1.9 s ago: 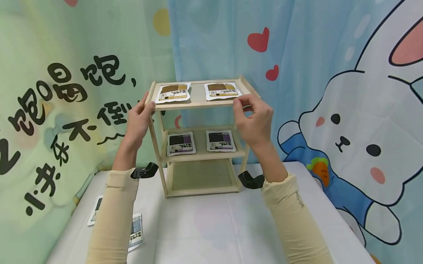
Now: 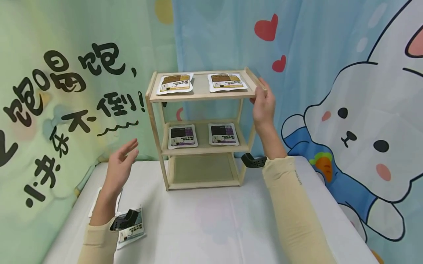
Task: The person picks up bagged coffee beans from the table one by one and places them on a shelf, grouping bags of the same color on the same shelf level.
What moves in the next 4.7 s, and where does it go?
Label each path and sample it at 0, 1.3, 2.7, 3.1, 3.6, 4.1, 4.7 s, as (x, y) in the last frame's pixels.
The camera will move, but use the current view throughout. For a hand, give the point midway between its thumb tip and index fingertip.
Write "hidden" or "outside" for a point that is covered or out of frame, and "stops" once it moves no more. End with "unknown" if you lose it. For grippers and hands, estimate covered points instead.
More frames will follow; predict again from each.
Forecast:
white and blue coffee bag: (131, 227) (130, 223) (175, 203) (186, 193) (187, 175) (186, 170) (185, 169)
left hand: (157, 143) (146, 218) (193, 194) (203, 185) (204, 169) (203, 165) (203, 166)

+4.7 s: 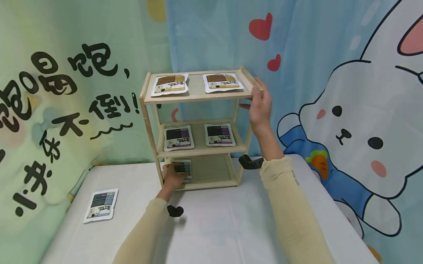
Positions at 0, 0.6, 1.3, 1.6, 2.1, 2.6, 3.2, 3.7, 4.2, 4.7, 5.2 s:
white and blue coffee bag: (101, 205) (101, 205) (101, 205) (101, 205) (101, 205) (101, 205) (102, 205) (103, 204) (126, 200) (152, 207) (187, 201)
left hand: (200, 166) (202, 161) (204, 179) (198, 188) (169, 190) (138, 185) (122, 194) (129, 195) (148, 191) (173, 196) (206, 191)

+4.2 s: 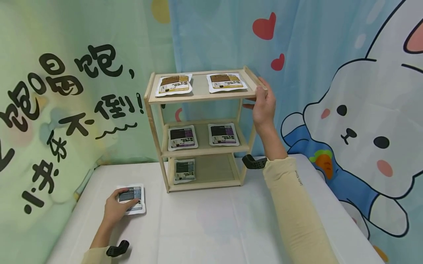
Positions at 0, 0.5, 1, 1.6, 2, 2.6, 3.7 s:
white and blue coffee bag: (131, 199) (156, 206) (191, 200) (209, 180) (213, 174) (219, 170) (223, 173)
left hand: (152, 190) (177, 196) (209, 191) (226, 173) (228, 167) (231, 164) (232, 167)

